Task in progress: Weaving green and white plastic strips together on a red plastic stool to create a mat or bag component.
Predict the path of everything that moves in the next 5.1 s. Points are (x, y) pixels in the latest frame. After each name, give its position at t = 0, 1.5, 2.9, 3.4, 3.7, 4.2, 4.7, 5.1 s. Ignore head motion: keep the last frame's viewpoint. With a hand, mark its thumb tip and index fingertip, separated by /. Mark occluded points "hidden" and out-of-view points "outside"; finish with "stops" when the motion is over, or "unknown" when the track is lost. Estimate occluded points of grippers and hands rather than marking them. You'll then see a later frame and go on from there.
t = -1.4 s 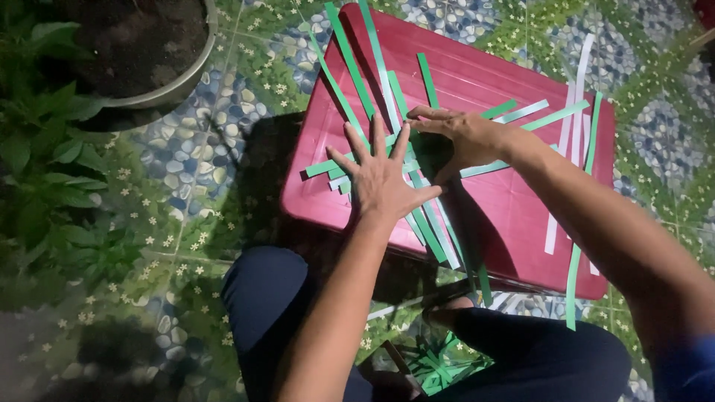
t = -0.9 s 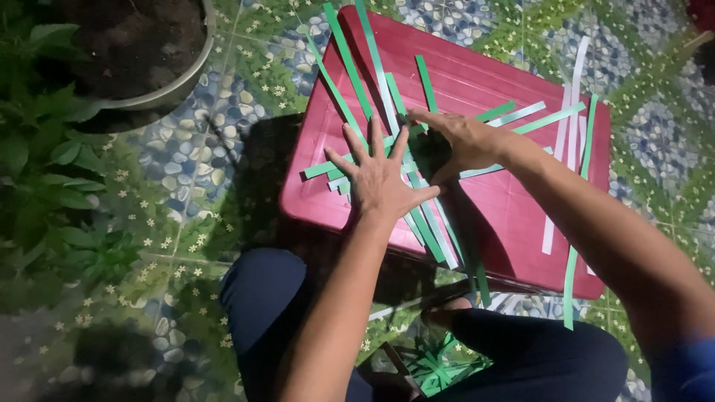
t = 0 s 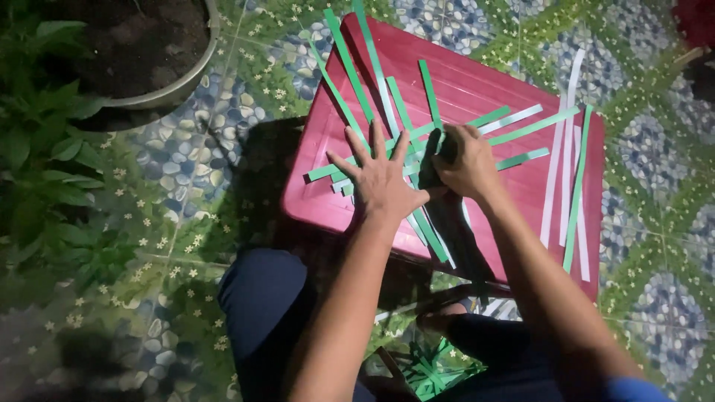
left hand: (426, 188)/(406, 132) (394, 184)/(406, 132) (390, 180)/(411, 131) (398, 192)/(405, 127) (405, 181)/(407, 125) (414, 186)/(400, 125) (420, 191)/(403, 125) (426, 191)/(404, 126)
right hand: (434, 161)/(442, 126) (406, 168)/(420, 134) (409, 163)/(415, 135) (407, 182)/(419, 133) (408, 181)/(421, 135) (415, 181)/(421, 135) stops

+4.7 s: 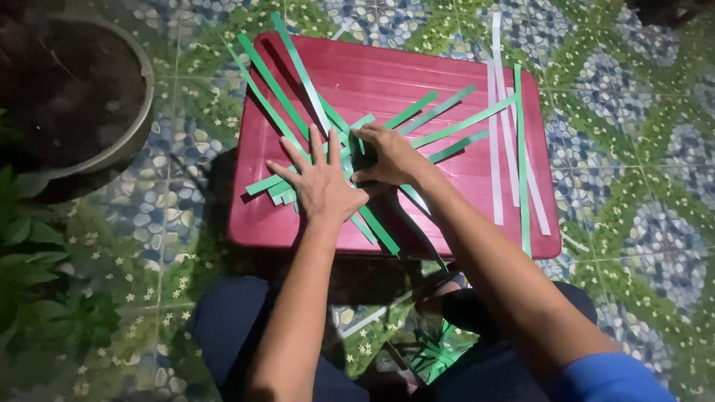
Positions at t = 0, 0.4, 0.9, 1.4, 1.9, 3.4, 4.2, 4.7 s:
woven green and white plastic strips: (345, 162) (346, 160) (345, 162) (343, 162) (342, 162) (330, 173) stops
left hand: (363, 188)/(331, 130) (367, 187)/(332, 131) (351, 186)/(339, 132) (348, 186)/(334, 128) (341, 175)/(321, 123) (349, 200)/(290, 157) (344, 204)/(298, 157) (347, 203)/(299, 154)
right hand: (357, 180)/(353, 132) (359, 180)/(354, 131) (352, 183)/(358, 131) (348, 170)/(358, 133) (347, 174)/(367, 131) (335, 179)/(364, 129) (334, 185)/(365, 129) (337, 179)/(364, 134)

